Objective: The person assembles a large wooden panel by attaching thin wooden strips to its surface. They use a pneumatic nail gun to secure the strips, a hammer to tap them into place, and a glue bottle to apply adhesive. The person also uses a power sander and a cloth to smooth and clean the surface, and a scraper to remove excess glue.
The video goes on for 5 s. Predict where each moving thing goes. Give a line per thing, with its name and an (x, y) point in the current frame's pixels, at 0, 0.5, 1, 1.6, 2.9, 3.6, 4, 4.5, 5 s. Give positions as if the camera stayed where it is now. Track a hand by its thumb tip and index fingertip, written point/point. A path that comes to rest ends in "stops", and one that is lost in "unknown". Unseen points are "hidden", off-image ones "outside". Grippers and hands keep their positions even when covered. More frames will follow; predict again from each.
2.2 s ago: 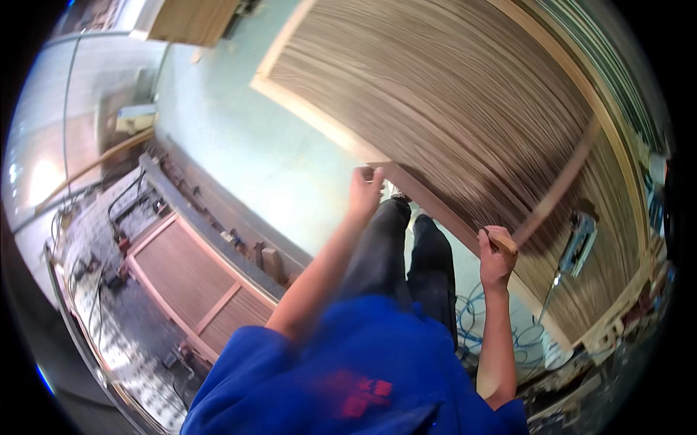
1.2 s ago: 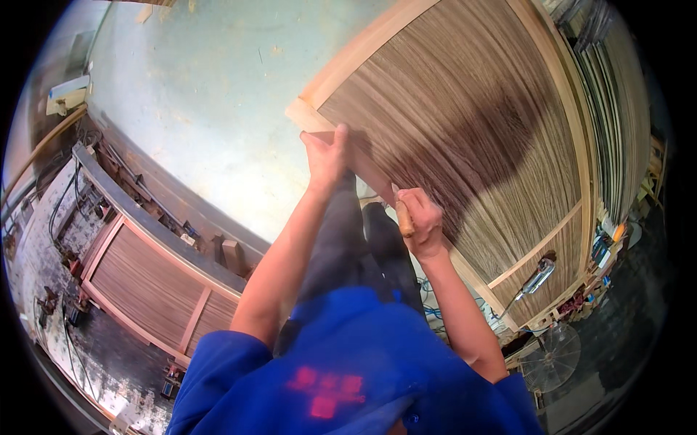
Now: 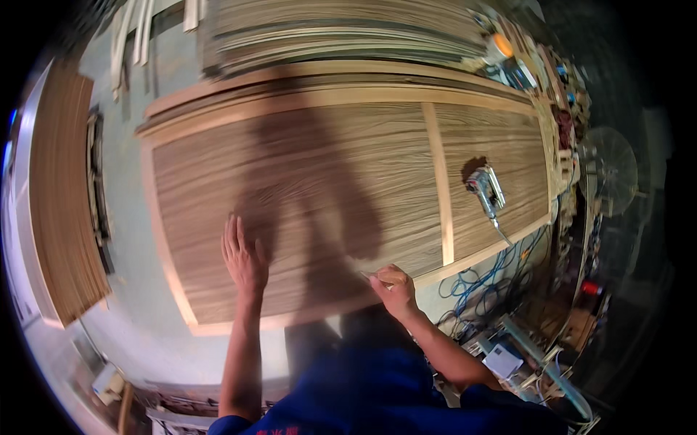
wooden-handled scraper: (379, 278) (450, 138) (413, 96) (412, 88) (439, 135) (214, 151) (258, 159) (366, 243) (417, 236)
left hand: (257, 241)/(239, 219) (341, 135)/(334, 108) (341, 139)/(335, 107) (341, 138)/(333, 108) (356, 139)/(345, 111) (270, 148)/(255, 119) (271, 155)/(256, 124) (301, 149)/(297, 115) (361, 137)/(359, 109)
right hand: (374, 279)/(376, 281) (437, 138)/(441, 139) (410, 104)/(413, 103) (411, 97)/(415, 95) (421, 136)/(422, 134) (199, 164)/(201, 155) (237, 168)/(242, 160) (347, 232)/(350, 229) (400, 231)/(402, 227)

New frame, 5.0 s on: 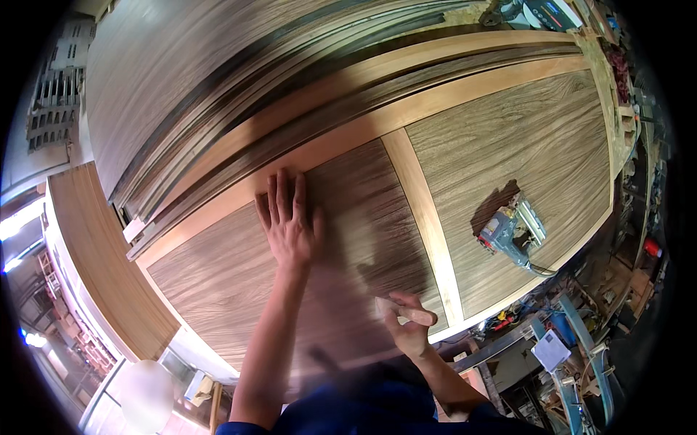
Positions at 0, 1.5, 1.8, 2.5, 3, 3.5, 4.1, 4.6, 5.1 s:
wooden-handled scraper: (407, 312) (376, 325) (376, 325) (376, 325) (376, 325) (376, 325) (376, 325) (376, 325) (395, 316)
gray and red pneumatic nail gun: (512, 231) (510, 224) (503, 212) (409, 160) (411, 158) (416, 156) (434, 168) (450, 189) (410, 265)
right hand: (385, 310)/(387, 305) (502, 251)/(513, 231) (497, 238)/(501, 229) (409, 184)/(412, 175) (411, 182)/(413, 178) (415, 182)/(414, 170) (435, 196)/(434, 181) (445, 219)/(448, 200) (417, 283)/(417, 268)

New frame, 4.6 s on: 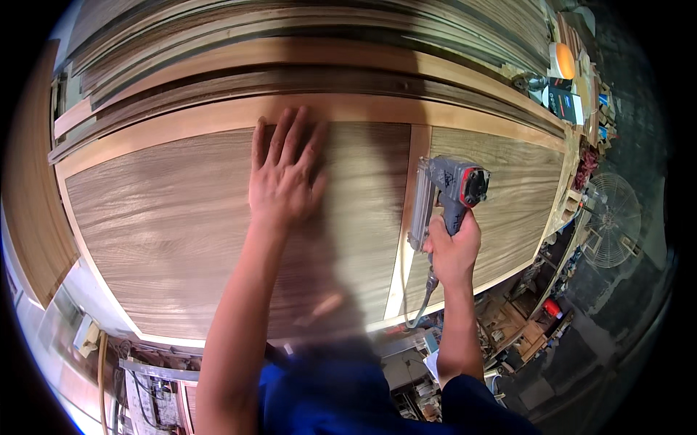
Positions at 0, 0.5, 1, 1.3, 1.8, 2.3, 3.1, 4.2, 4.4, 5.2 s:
wooden-handled scraper: (322, 309) (333, 305) (174, 307) (153, 328) (178, 382) (205, 397) (110, 283) stops
gray and red pneumatic nail gun: (448, 192) (393, 249) (262, 245) (237, 254) (223, 281) (226, 341) (91, 185) (83, 196) (83, 197) (81, 206)
left hand: (318, 169)/(323, 121) (338, 301)/(335, 287) (202, 317)/(201, 311) (175, 330)/(174, 326) (201, 368)/(200, 363) (221, 376)/(221, 372) (138, 289)/(139, 280) (139, 294)/(139, 284) stops
right hand: (431, 217)/(436, 201) (390, 270)/(392, 255) (264, 279)/(272, 248) (235, 282)/(244, 254) (225, 301)/(233, 285) (231, 352)/(237, 346) (92, 212)/(99, 200) (86, 225)/(89, 223) (86, 225)/(88, 222) (85, 234)/(87, 230)

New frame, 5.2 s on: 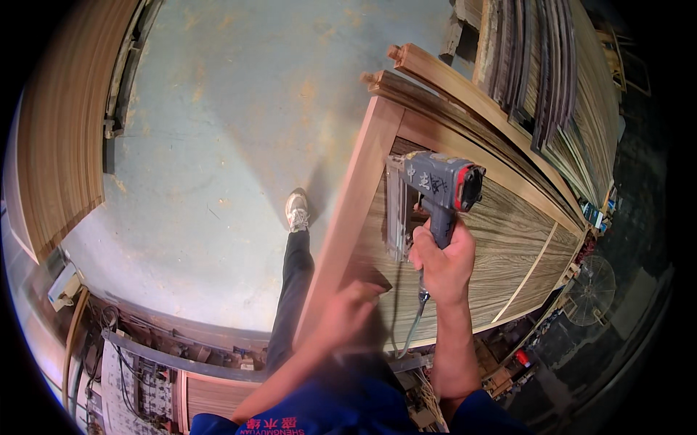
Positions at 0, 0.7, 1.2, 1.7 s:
wooden-handled scraper: (372, 289) (324, 277) (341, 262) (303, 242)
gray and red pneumatic nail gun: (432, 195) (429, 326) (439, 345) (429, 342)
left hand: (370, 303)/(378, 294) (330, 277)/(324, 285) (346, 265)/(335, 262) (331, 245)/(321, 244)
right hand: (417, 230)/(423, 226) (419, 346)/(421, 335) (432, 360)/(433, 352) (423, 360)/(425, 351)

